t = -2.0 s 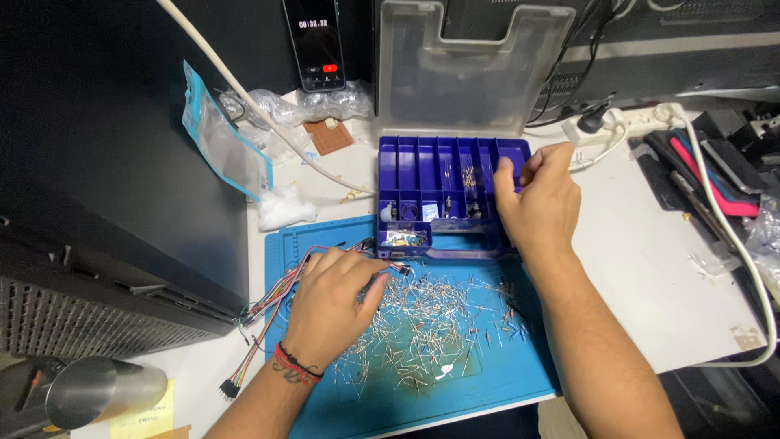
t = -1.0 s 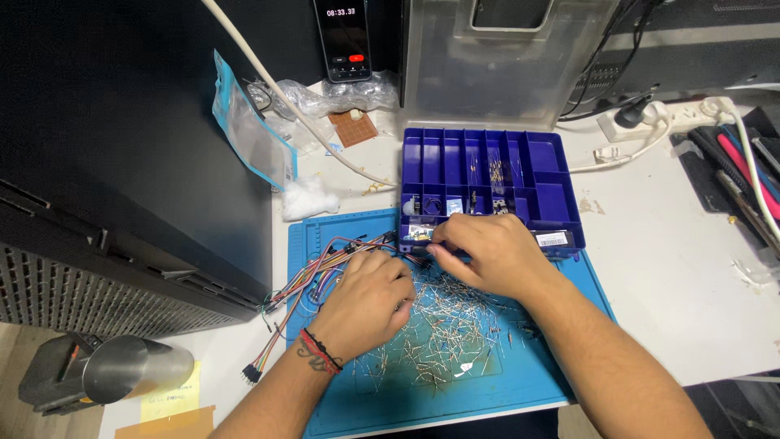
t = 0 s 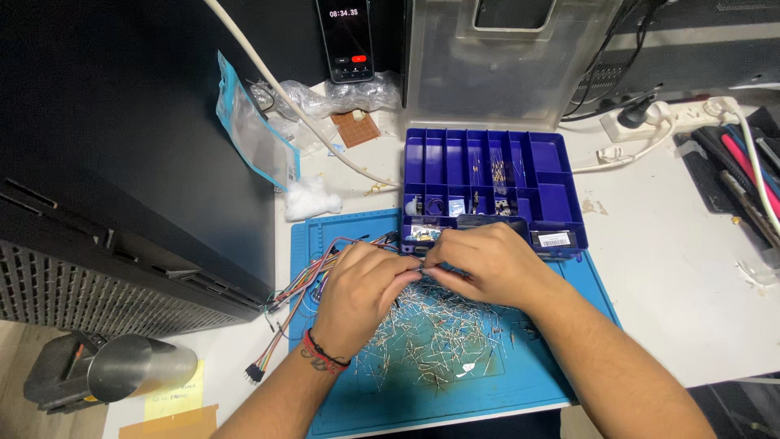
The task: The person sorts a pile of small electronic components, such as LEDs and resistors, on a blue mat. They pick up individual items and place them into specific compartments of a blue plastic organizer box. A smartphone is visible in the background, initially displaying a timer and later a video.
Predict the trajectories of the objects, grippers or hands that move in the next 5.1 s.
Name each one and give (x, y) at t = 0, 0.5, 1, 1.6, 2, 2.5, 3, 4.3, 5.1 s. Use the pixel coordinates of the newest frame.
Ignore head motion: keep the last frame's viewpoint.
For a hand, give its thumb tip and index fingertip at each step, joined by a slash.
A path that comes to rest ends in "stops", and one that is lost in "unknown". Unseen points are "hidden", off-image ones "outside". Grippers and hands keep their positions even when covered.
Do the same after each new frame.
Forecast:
left hand: (415, 273)/(418, 263) (411, 267)/(414, 262) (406, 266)/(411, 263) (404, 264)/(408, 260) (406, 266)/(410, 263) (400, 262)/(409, 259) (401, 261)/(409, 261) (400, 262)/(405, 261) (409, 267)/(415, 264)
right hand: (428, 267)/(433, 266) (417, 269)/(417, 264) (412, 269)/(412, 267) (418, 259)/(422, 256) (412, 264)/(416, 263) (414, 261)/(418, 262) (413, 266)/(419, 266) (417, 265)/(425, 271) (417, 262)/(421, 264)

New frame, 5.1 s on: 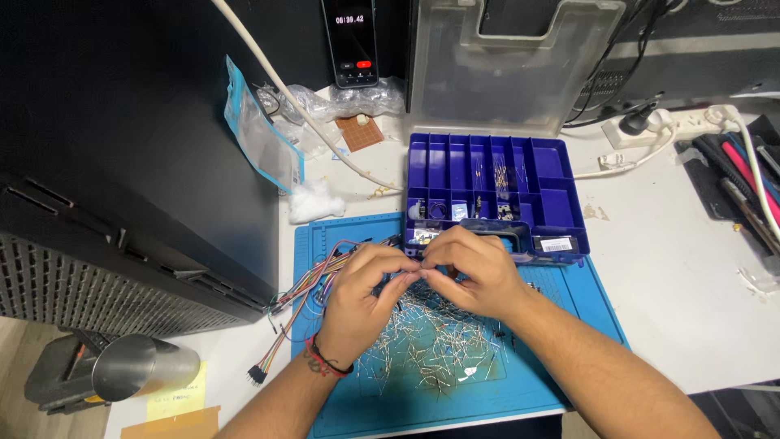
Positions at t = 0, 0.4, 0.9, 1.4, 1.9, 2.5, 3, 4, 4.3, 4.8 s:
right hand: (421, 265)/(425, 267) (418, 265)/(422, 268) (418, 262)/(421, 263) (428, 259)/(423, 244) (423, 256)/(420, 256) (426, 259)/(425, 263) (425, 258)/(427, 262) (423, 256)/(424, 262) (423, 258)/(425, 262) (428, 254)/(431, 261)

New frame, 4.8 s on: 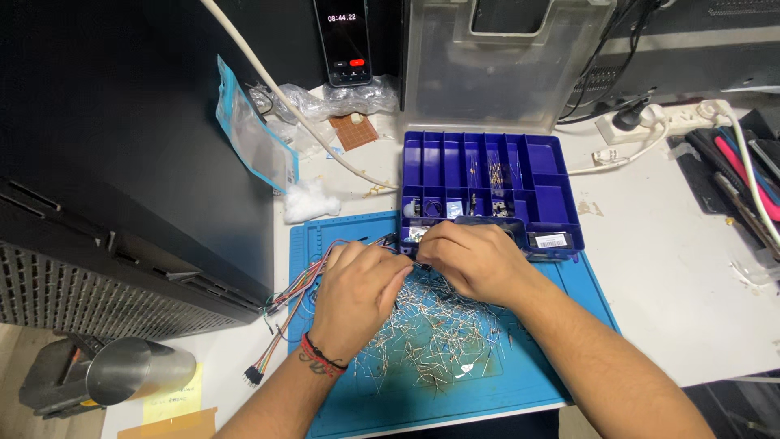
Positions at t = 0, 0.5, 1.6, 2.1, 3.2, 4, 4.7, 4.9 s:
small resistor with wire leads: (414, 261) (414, 260) (510, 167) hidden hidden hidden hidden hidden
left hand: (406, 270)/(409, 264) (407, 270)/(407, 263) (411, 268)/(407, 255) (395, 290)/(401, 278) (407, 289)/(401, 291) (408, 274)/(408, 258) (406, 269)/(413, 265) (404, 271)/(411, 267)
right hand: (423, 251)/(426, 258) (424, 251)/(424, 256) (514, 171)/(523, 173) (491, 184)/(523, 189) (428, 263)/(434, 256) (424, 261)/(431, 263) stops

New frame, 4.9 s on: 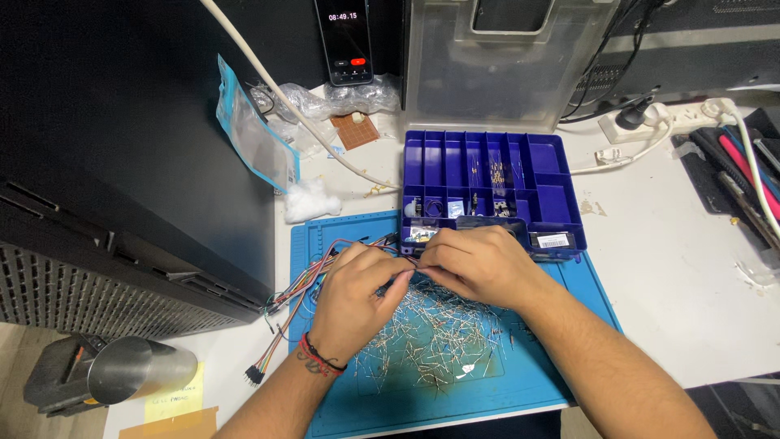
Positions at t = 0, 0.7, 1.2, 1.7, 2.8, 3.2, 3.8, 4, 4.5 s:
small resistor with wire leads: (416, 267) (414, 265) (412, 276) (414, 264) (414, 261) (415, 259) (401, 254) (410, 259) (415, 266)
left hand: (405, 271)/(412, 267) (405, 269)/(408, 265) (410, 274)/(410, 275) (407, 270)/(411, 264) (405, 265)/(408, 264) (402, 263)/(404, 262) (394, 255)/(399, 253) (405, 263)/(408, 258) (410, 268)/(417, 266)
right hand: (422, 262)/(429, 265) (424, 260)/(430, 264) (412, 278)/(422, 274) (421, 261)/(416, 259) (421, 254)/(420, 260) (426, 256)/(428, 262) (454, 231)/(456, 235) (427, 249)/(426, 241) (418, 262)/(414, 263)

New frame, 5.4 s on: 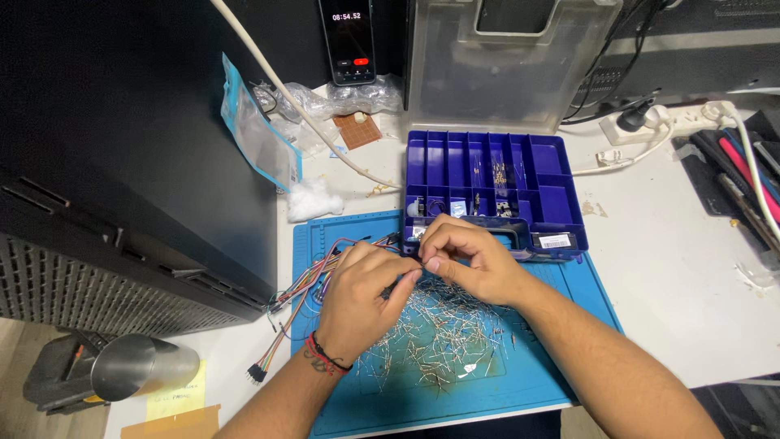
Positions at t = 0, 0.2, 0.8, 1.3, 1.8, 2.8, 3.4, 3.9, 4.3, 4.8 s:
small resistor with wire leads: (423, 266) (420, 263) (414, 268) (422, 267) (419, 268) (419, 264) (478, 210) (518, 174) hidden hidden
left hand: (415, 273)/(420, 267) (414, 271)/(417, 262) (417, 269)/(412, 266) (420, 273)/(420, 266) (418, 270)/(424, 266) (419, 273)/(417, 265) (411, 262)/(415, 255) (409, 261)/(415, 255) (407, 259)/(413, 255) (415, 295)/(414, 290)
right hand: (425, 260)/(425, 263) (421, 265)/(418, 247) (416, 287)/(409, 237) (422, 265)/(415, 260) (421, 263)/(422, 264) (414, 291)/(409, 238) (471, 200)/(483, 153) (507, 177)/(521, 131) (503, 177)/(538, 170) (447, 244)/(481, 241)

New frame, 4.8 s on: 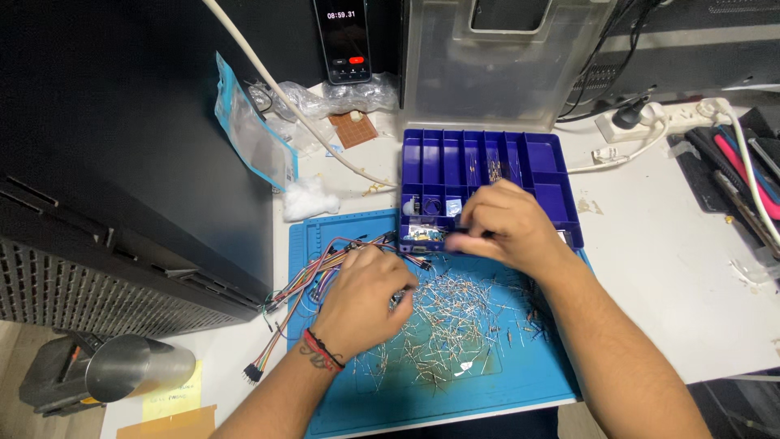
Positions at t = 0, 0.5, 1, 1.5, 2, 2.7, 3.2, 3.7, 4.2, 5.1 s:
small blue-bodied resistor: hidden hidden (418, 273) (413, 264) (407, 260) (415, 263) (423, 273) (425, 275) (424, 275) (420, 278)
left hand: (411, 294)/(410, 289) (409, 303)/(407, 301) (411, 278)/(416, 273) (409, 267)/(406, 262) (401, 261)/(397, 252) (409, 269)/(411, 254) (419, 273)/(419, 269) (419, 278)/(419, 274) (421, 276)/(414, 274) (419, 278)/(409, 281)
right hand: (442, 243)/(476, 239) (439, 246)/(469, 243) (434, 278)/(461, 261) (409, 306)/(414, 257) (414, 266)/(413, 257) (417, 263)/(419, 263) (421, 269)/(426, 269) (422, 267)/(440, 274) (424, 269)/(434, 273) (426, 269)/(429, 271)

